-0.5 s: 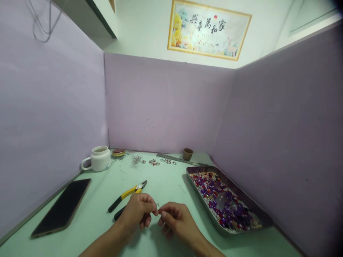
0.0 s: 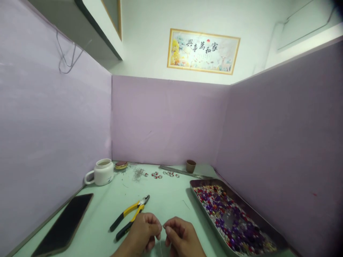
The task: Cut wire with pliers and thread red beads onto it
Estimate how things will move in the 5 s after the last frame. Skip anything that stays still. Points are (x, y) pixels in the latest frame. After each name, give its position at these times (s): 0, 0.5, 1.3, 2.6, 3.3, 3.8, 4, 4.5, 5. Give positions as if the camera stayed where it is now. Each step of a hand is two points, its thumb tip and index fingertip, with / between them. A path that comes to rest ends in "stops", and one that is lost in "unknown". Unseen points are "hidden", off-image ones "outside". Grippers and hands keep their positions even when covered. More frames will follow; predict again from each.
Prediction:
thin metal wire: (161, 236) (161, 239) (157, 230) (161, 232) (162, 237) outside outside outside outside
left hand: (160, 226)/(158, 231) (160, 222)/(159, 228) (156, 215)/(153, 221) (155, 211)/(153, 215) (162, 219)/(158, 222) (173, 239)/(171, 240) (173, 240)/(171, 241) (173, 241)/(171, 242) (172, 237)/(170, 236)
right hand: (163, 226)/(163, 231) (162, 221)/(162, 228) (167, 230)/(160, 236) (168, 253)/outside outside/(170, 249) (173, 234)/(173, 243) (173, 235)/(173, 238) (170, 244)/(173, 249) (172, 239)/(172, 244)

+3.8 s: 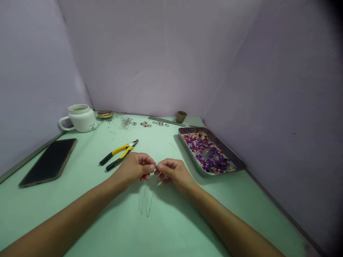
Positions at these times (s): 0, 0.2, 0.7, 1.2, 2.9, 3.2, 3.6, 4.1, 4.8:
thin metal wire: (151, 191) (152, 191) (161, 197) (157, 195) (160, 193) (168, 209) (169, 195) (171, 196) (154, 174)
right hand: (157, 165)/(157, 170) (157, 165)/(157, 167) (154, 171)/(157, 174) (156, 168)/(156, 171) (156, 167)/(155, 170) (157, 167)/(155, 170) (156, 171)/(156, 175) (158, 174)/(155, 178) (154, 177)/(152, 185)

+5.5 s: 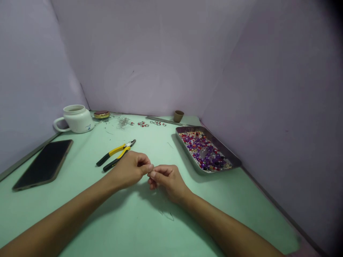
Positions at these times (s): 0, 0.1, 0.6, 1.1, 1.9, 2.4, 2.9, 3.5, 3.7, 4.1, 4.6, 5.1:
yellow and black pliers: (117, 153) (117, 153) (117, 153) (117, 153) (117, 153) (117, 153) (117, 153) (119, 151) (121, 150) (116, 164) (141, 175) (141, 146)
thin metal wire: (157, 191) (157, 193) (153, 186) (152, 179) (147, 184) (155, 195) (147, 173) (149, 154) (150, 152) (160, 144) (154, 148) (153, 128)
left hand: (153, 167)/(149, 174) (151, 169)/(147, 177) (149, 162)/(151, 165) (152, 167)/(149, 173) (149, 164)/(148, 167) (151, 166)/(150, 169) (152, 171)/(152, 168) (123, 157)/(122, 154) (116, 164)/(121, 158) (116, 176)/(127, 168) (130, 199)/(147, 184) (136, 165)/(147, 151)
right hand: (150, 173)/(149, 179) (149, 176)/(148, 183) (152, 168)/(152, 171) (149, 173)/(149, 178) (148, 171)/(150, 174) (146, 180)/(146, 185) (154, 167)/(151, 168) (164, 155)/(169, 156) (165, 156)/(169, 157) (171, 151)/(176, 154) (168, 155)/(173, 157) (162, 130)/(167, 131)

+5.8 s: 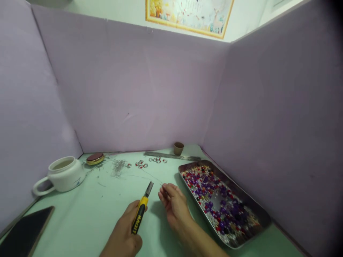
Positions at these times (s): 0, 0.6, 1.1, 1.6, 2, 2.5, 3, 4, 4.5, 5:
yellow and black pliers: (141, 208) (139, 214) (137, 218) (134, 220) (130, 217) (125, 219) (124, 218) (126, 215) (127, 217) (127, 220)
thin metal wire: (154, 178) (153, 182) (149, 183) (145, 186) (151, 188) (151, 188) (150, 188) (150, 188) (149, 187) (152, 189)
left hand: (133, 242)/(150, 209) (131, 247)/(147, 213) (131, 249)/(144, 223) (121, 252)/(137, 233) (119, 248)/(135, 228) (118, 246)/(130, 228) (121, 241)/(128, 228) (117, 243)/(127, 227) (117, 244)/(128, 228) (119, 247)/(132, 226)
right hand: (164, 184)/(170, 186) (163, 185)/(169, 187) (161, 189)/(166, 190) (153, 193)/(153, 196) (155, 197)/(157, 202) (156, 197)/(158, 201) (154, 199)/(156, 205) (155, 202)/(156, 204) (154, 200)/(155, 202) (156, 198)/(156, 200)

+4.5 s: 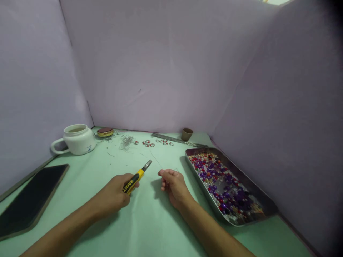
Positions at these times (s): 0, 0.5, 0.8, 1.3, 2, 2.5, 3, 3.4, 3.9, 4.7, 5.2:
yellow and black pliers: (134, 180) (135, 181) (128, 174) (127, 173) (138, 185) (133, 180) (133, 179) (139, 190) (138, 187) (124, 186) (138, 188)
thin metal wire: (156, 161) (159, 163) (160, 162) (159, 161) (150, 162) (146, 166) (147, 168) (148, 168) (150, 172) (155, 171) (154, 167)
left hand: (124, 201)/(134, 191) (125, 202)/(138, 190) (122, 194)/(133, 181) (121, 192)/(130, 182) (127, 209)/(141, 194) (124, 199)/(134, 192) (124, 200)/(133, 191) (124, 210)/(138, 200) (124, 206)/(133, 199) (110, 206)/(125, 196) (124, 212)/(141, 197)
right hand: (160, 172)/(161, 175) (162, 171)/(162, 173) (162, 171)/(162, 173) (162, 172)/(161, 174) (161, 171)/(160, 178) (157, 175)/(156, 176) (156, 176)/(156, 179) (159, 175)/(160, 179) (158, 178)/(160, 181) (167, 175)/(165, 177) (166, 172)/(166, 176)

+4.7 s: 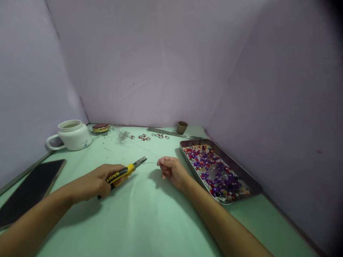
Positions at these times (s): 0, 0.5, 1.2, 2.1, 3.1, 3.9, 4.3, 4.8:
yellow and black pliers: (120, 174) (133, 176) (122, 166) (130, 170) (120, 167) (124, 166) (123, 166) (110, 155)
thin metal wire: (150, 161) (148, 157) (146, 164) (148, 165) (158, 154) (160, 155) (157, 156) (157, 157)
left hand: (106, 192)/(121, 183) (120, 196)/(136, 184) (113, 183)/(124, 174) (120, 188)/(128, 181) (118, 184)/(127, 175) (114, 182)/(132, 167) (115, 181)/(128, 172) (109, 171)/(116, 162)

